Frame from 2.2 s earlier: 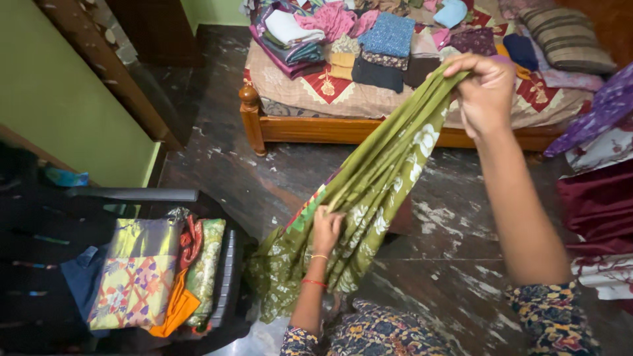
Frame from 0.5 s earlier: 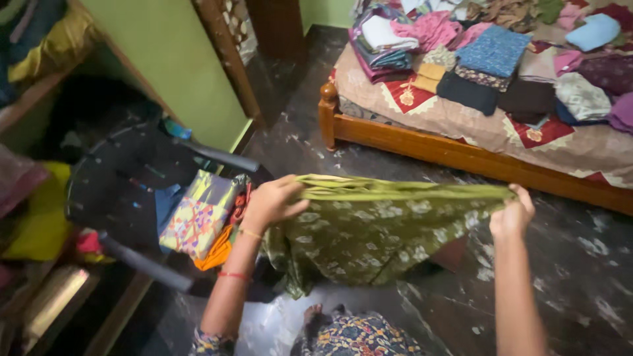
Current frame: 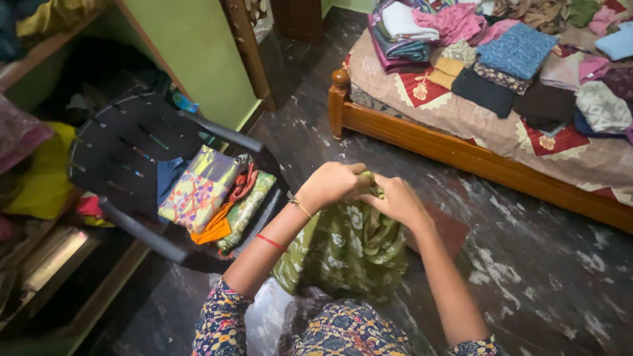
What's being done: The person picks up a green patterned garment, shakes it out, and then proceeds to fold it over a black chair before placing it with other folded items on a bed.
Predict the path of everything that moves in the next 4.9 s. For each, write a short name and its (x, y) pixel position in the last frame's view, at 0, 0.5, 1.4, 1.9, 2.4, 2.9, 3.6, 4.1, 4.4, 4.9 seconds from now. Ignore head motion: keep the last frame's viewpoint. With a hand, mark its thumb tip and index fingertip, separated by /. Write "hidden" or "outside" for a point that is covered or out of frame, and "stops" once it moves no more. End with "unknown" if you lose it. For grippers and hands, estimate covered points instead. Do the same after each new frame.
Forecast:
green floral garment: (346, 239) (338, 228) (383, 168) (377, 162) (292, 152) (150, 173) (173, 171) (184, 192) stops
left hand: (364, 192)/(361, 184) (320, 186)/(312, 179) (240, 188)/(230, 185) (233, 203)/(225, 197) (178, 259)/(166, 260) (112, 306)/(99, 319) (176, 218)/(173, 219) (207, 206)/(202, 202) (214, 208)/(211, 202) (218, 214)/(221, 208)
right hand: (362, 198)/(366, 175) (370, 163)/(354, 150) (571, 53)/(568, 42) (518, 52)/(512, 39) (364, 5)/outside (98, 24)/(72, 4) (162, 136)/(162, 121) (199, 179)/(188, 169) (207, 188)/(197, 181) (202, 205)/(189, 199)

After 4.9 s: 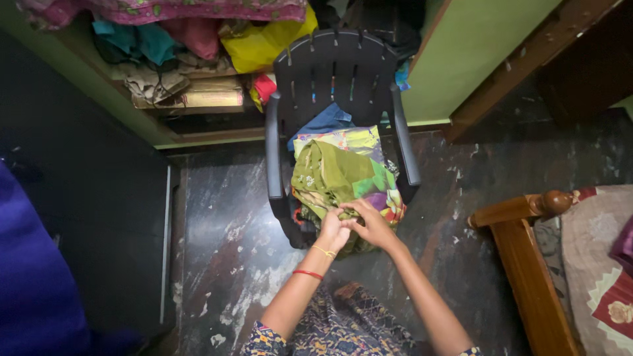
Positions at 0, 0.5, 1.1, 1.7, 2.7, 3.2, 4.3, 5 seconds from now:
green floral garment: (341, 182) (344, 175) (346, 178) (353, 190) (465, 227) (524, 237) (570, 224) (537, 129)
left hand: (341, 209)/(347, 206) (340, 197)/(351, 199) (317, 171)/(308, 156) (323, 168)/(315, 161) (355, 155)/(352, 153) (355, 165)/(352, 159) (578, 24)/(579, 36) outside
right hand: (346, 223)/(343, 205) (367, 195)/(362, 186) (376, 187)/(370, 185) (403, 215)/(402, 210) outside outside outside outside

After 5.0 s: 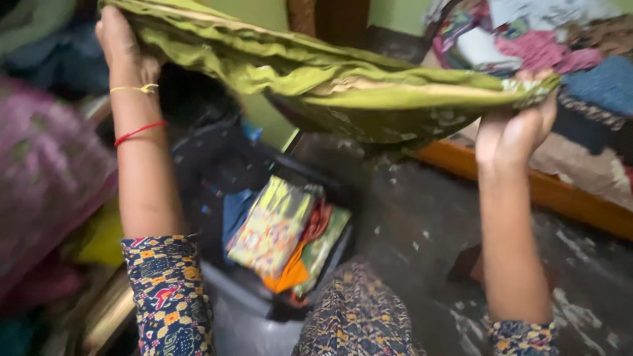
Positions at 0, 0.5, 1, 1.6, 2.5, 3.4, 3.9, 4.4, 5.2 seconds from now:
green floral garment: (341, 94) (240, 233) (242, 228) (220, 240) (235, 248) (224, 231) (209, 213) (212, 207) (281, 179)
left hand: (116, 6)/outside (113, 236)/(127, 230) (148, 278)/(156, 268) (142, 269)/(134, 262) (148, 270)/(151, 265) (174, 256)/(180, 235) (184, 234)/(185, 203) (185, 218)/(178, 188) (256, 199)/(256, 194)
right hand: (542, 84)/(535, 83) (308, 289)/(303, 281) (311, 274)/(306, 264) (251, 321)/(267, 290) outside/(250, 339) (245, 293)/(237, 286) (210, 237)/(204, 236) (227, 210)/(204, 202) (308, 177)/(294, 166)

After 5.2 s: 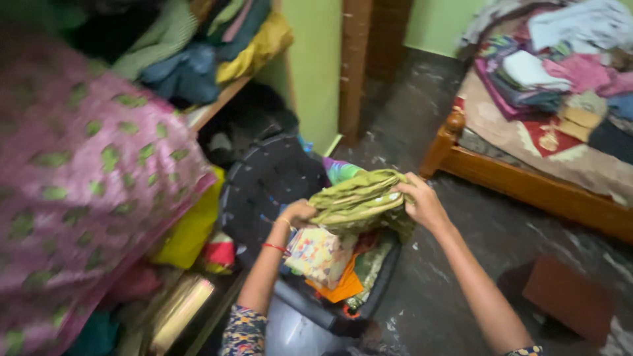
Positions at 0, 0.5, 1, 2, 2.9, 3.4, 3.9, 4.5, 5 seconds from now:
green floral garment: (361, 200) (437, 145) (467, 108) (328, 241) (319, 234) (311, 225) (303, 254) (302, 252) (306, 255)
left hand: (323, 218)/(322, 213) (390, 78)/(388, 81) (444, 20)/(447, 20) (242, 303)/(256, 321) (275, 251)/(284, 247) (233, 249)/(242, 241) (179, 335)/(193, 323) (181, 347)/(187, 333) outside/(183, 349)
right hand: (406, 200)/(393, 189) (492, 136)/(490, 109) (508, 112)/(523, 93) (283, 310)/(276, 297) (324, 280)/(321, 244) (382, 212)/(374, 222) (340, 220)/(344, 222) (353, 208)/(354, 212) (364, 213)/(352, 215)

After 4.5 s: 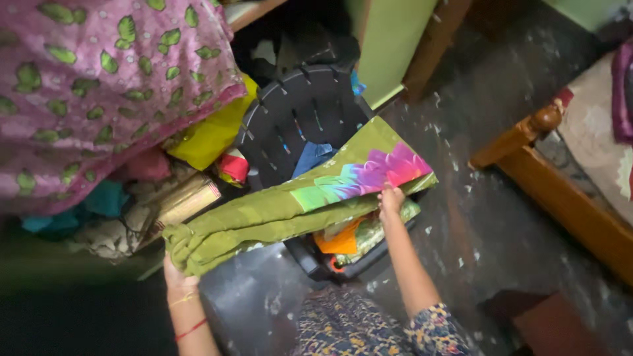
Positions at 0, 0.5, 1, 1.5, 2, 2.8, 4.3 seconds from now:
green floral garment: (312, 203) (314, 208) (301, 195) (279, 183) (306, 194) (336, 174) (353, 174)
left hand: (174, 238)/(183, 228) (166, 249)/(176, 239) (158, 244)/(171, 240) (124, 270)/(132, 253) (229, 225)/(231, 216) (299, 221)/(294, 209) (300, 208)/(286, 190)
right hand: (385, 180)/(384, 186) (392, 193)/(380, 187) (423, 127)/(410, 123) (386, 129)/(382, 129) (328, 199)/(323, 198) (335, 186)/(331, 180) (327, 228)/(333, 237)

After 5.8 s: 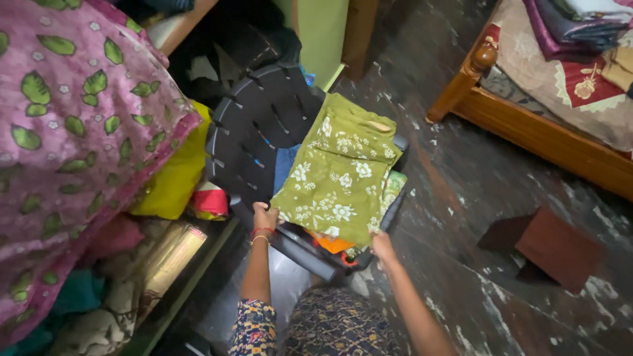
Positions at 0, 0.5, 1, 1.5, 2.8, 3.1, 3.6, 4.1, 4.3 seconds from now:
green floral garment: (338, 170) (339, 199) (336, 209) (335, 209) (332, 202) (335, 191) (336, 177) (340, 181) (340, 181)
left hand: (278, 207)/(269, 205) (280, 252)/(277, 248) (280, 261)/(274, 259) (324, 226)/(310, 207) (293, 248)/(296, 252) (297, 223)/(298, 224) (313, 213)/(313, 199) stops
right hand: (370, 228)/(363, 230) (371, 257)/(365, 256) (362, 261)/(376, 248) (344, 204)/(345, 165) (344, 281)/(343, 263) (362, 233)/(363, 227) (349, 213)/(353, 197) (360, 229)/(355, 213) (356, 228)/(356, 208)

